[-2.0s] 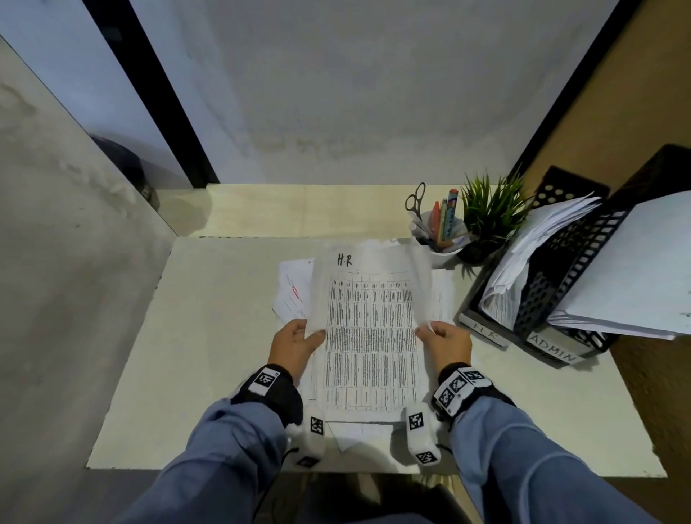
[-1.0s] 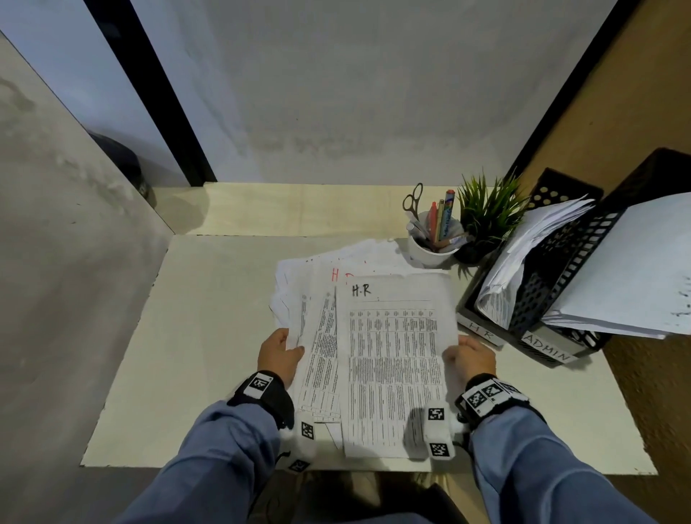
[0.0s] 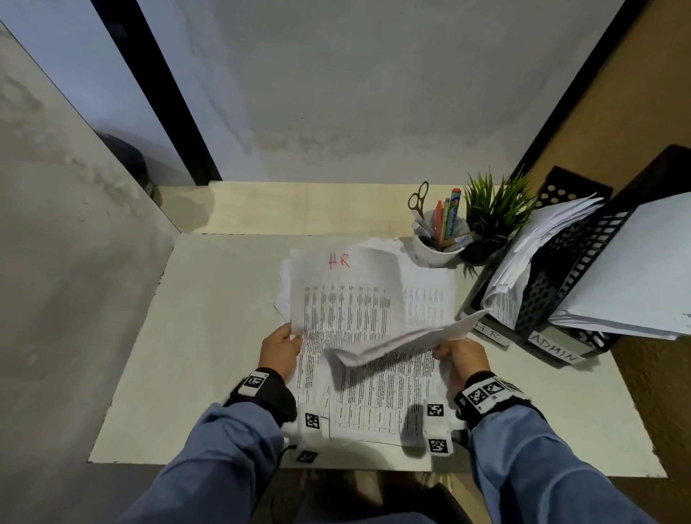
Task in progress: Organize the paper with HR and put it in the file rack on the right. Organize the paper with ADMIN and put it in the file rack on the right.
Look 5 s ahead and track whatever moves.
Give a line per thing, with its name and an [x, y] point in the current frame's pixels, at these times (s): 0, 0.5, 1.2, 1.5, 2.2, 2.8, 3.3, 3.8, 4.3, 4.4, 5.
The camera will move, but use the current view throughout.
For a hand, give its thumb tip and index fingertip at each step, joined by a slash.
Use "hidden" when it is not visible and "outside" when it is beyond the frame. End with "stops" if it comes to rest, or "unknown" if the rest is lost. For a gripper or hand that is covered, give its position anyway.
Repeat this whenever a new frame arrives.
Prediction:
paper stack marked HR in black: [378, 351] [376, 352] [389, 279] [413, 257] [546, 188] [575, 221] hidden hidden hidden hidden hidden
paper stack marked ADMIN in black: hidden hidden [378, 360] [378, 360] [378, 360] [378, 360] [378, 360] [397, 341] [389, 342] [389, 344] [402, 350]
thick curled bundle of HR papers: [526, 251] [526, 251] [526, 251] [526, 251] [569, 247] [571, 259] [528, 247] stops
left hand: [298, 342]/[306, 329] [320, 340]/[324, 338] [348, 281]/[344, 277] [341, 266]/[346, 267] [539, 135]/[541, 145] [563, 219]/[552, 222] [412, 266]/[406, 265] [348, 336]/[317, 330] [344, 326]/[333, 339] [338, 324]/[326, 336] [317, 321]/[305, 326]
right hand: [438, 359]/[445, 346] [420, 350]/[424, 327] [431, 296]/[432, 283] [451, 283]/[448, 269] [586, 247]/[580, 226] [583, 243]/[593, 204] [506, 262]/[505, 276] [443, 346]/[439, 338] [434, 338]/[429, 344] [437, 340]/[429, 343] [456, 361]/[452, 342]

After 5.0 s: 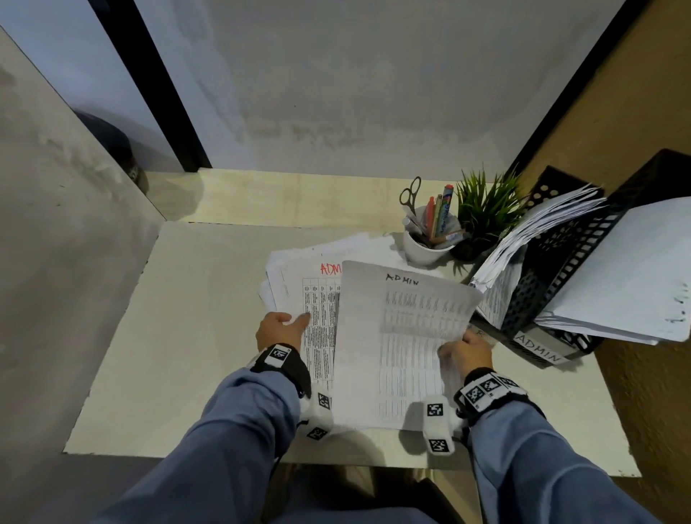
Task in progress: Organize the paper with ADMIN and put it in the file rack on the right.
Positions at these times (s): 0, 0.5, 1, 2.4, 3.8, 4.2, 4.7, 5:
paper stack marked ADMIN in black: [389, 346] [377, 360] [372, 355] [367, 364] [529, 196] outside outside [624, 259]
thick bundle of white ADMIN papers: [626, 272] [626, 272] [626, 272] [626, 272] [626, 272] [617, 279] [632, 294] [612, 278]
left hand: [303, 315]/[291, 320] [291, 319]/[281, 310] [292, 339]/[300, 334] [291, 316]/[308, 310] [470, 255]/[446, 270] [621, 258]/[671, 214] [586, 296]/[614, 252] [584, 337]/[569, 301]
right hand: [442, 359]/[438, 340] [419, 370]/[416, 351] [415, 349]/[414, 333] [411, 341]/[411, 330] [611, 244]/[631, 222] [622, 303]/[632, 299] outside [667, 289]/outside

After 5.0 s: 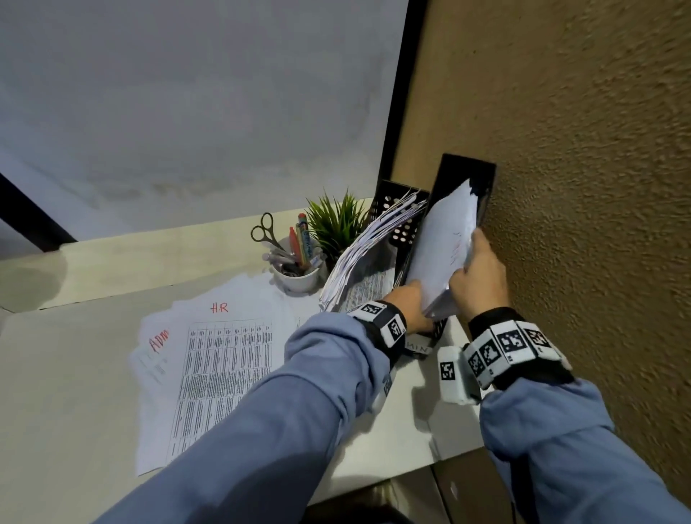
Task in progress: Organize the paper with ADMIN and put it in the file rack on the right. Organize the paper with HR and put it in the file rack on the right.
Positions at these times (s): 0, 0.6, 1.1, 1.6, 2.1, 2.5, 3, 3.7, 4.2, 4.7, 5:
paper stack marked ADMIN in black: [443, 248] [457, 259] stops
paper stack marked HR in red: [221, 378] [221, 378] [198, 377] [184, 391] [191, 421] [213, 411] [219, 427] [206, 419] [109, 314] [147, 291] [105, 217]
thick curled bundle of HR papers: [362, 254] [362, 254] [362, 254] [362, 254] [362, 254] [362, 254] [362, 254] [362, 254] [362, 254] [362, 254] [372, 234]
left hand: [428, 325]/[415, 295] [224, 390]/[212, 380] [186, 391]/[188, 392] [166, 383]/[156, 411] [168, 417]/[180, 403] [160, 432]/[160, 418] [179, 380]/[183, 383] [186, 396]/[190, 389] [159, 321]/[159, 311] [172, 325]/[173, 332] [171, 239]/[165, 252]
right hand: [464, 269]/[479, 227] [298, 333]/[283, 326] [267, 374]/[300, 349] [292, 344]/[288, 347] [288, 368]/[286, 357] [297, 366]/[296, 346] [308, 371]/[296, 373] [315, 355]/[308, 351] [252, 296]/[251, 287] [265, 291]/[262, 283] [327, 263]/[368, 267]

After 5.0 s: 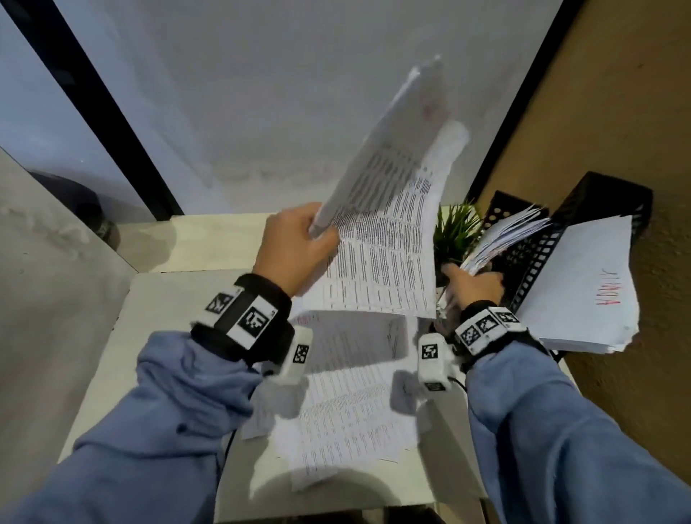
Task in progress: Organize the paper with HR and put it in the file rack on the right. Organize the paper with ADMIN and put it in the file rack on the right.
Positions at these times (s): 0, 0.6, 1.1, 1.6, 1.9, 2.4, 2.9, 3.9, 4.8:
paper stack marked HR in red: [383, 211] [524, 219] [504, 253] hidden hidden hidden hidden hidden hidden
paper stack marked ADMIN in red: [345, 384] [345, 384] [345, 384] [345, 384] [331, 386] [329, 389] [343, 367] [351, 377] [350, 372]
thick curled bundle of HR papers: [491, 246] [513, 271] [498, 272] [479, 269] stops
left hand: [333, 229]/[331, 241] [497, 210]/[496, 211] [481, 280]/[477, 268] [298, 351]/[276, 346] [271, 366]/[249, 369] [270, 362]/[270, 357] [244, 362]/[254, 348] [268, 341]/[268, 325] [281, 354]/[289, 341]
right hand: [445, 269]/[482, 279] [514, 259]/[506, 249] [491, 286]/[511, 261] [393, 337]/[390, 343] [385, 381]/[392, 383] [378, 363]/[390, 364] [416, 356]/[401, 337] [418, 350]/[415, 341] [407, 342]/[399, 333]

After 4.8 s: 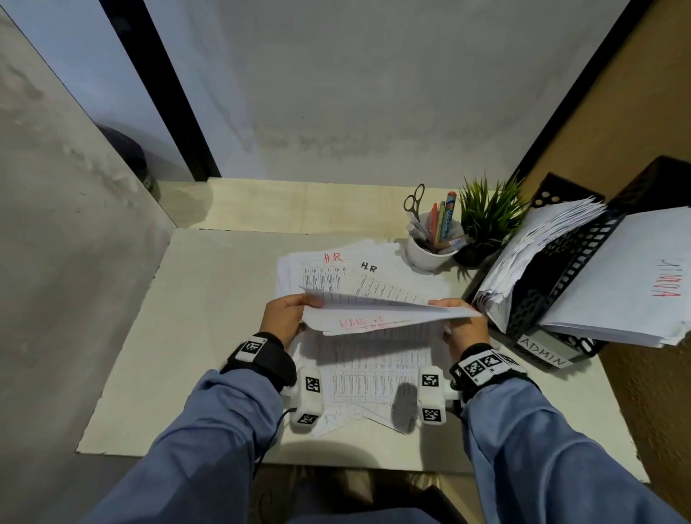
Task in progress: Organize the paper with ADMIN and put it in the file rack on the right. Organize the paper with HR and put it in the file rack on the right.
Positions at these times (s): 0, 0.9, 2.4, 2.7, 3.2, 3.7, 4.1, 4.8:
paper stack marked ADMIN in red: [378, 340] [378, 278] outside [616, 264] [629, 271] stops
paper stack marked H.R in black and red: [383, 286] [383, 286] [383, 286] [383, 286] [383, 286] [383, 341] [378, 341] [370, 357]
left hand: [313, 315]/[323, 303] [349, 282]/[342, 270] [603, 305]/[622, 265] [593, 338]/[577, 315] [365, 316]/[355, 310] [337, 347]/[338, 346] [299, 358]/[319, 350] [289, 325]/[284, 320]
right hand: [438, 317]/[432, 307] [415, 301]/[412, 295] [684, 299]/[682, 280] [674, 308]/outside [598, 276]/[588, 265] [418, 353]/[437, 345] [417, 351]/[421, 341] [410, 361]/[412, 339]

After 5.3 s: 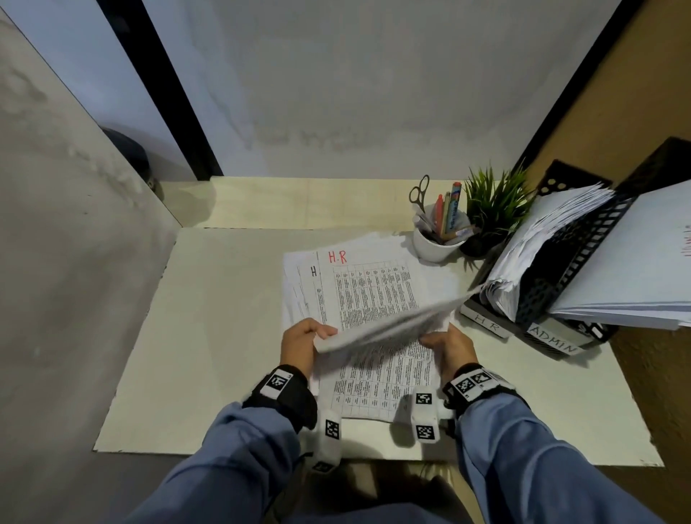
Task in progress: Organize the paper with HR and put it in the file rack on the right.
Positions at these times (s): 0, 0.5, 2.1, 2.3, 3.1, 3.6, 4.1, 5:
paper stack marked H.R in black and red: [380, 351] [391, 338] [389, 350] [387, 349] [400, 247] [400, 262] [561, 187] [573, 211]
thick curled bundle of HR papers: [529, 243] [529, 243] [529, 243] [529, 243] [529, 243] [529, 243] [550, 236] [531, 248]
left hand: [318, 343]/[325, 339] [337, 315]/[324, 312] [312, 317]/[308, 317] [299, 321]/[308, 320] [343, 263]/[337, 249] [351, 286]/[354, 298] [482, 187]/[474, 194] [529, 237]/[526, 223]
right hand: [425, 343]/[423, 331] [422, 349]/[425, 328] [435, 348]/[432, 349] [439, 347]/[442, 345] [439, 257]/[446, 243] [432, 287]/[431, 281] [527, 249]/[529, 247] [524, 250]/[551, 227]

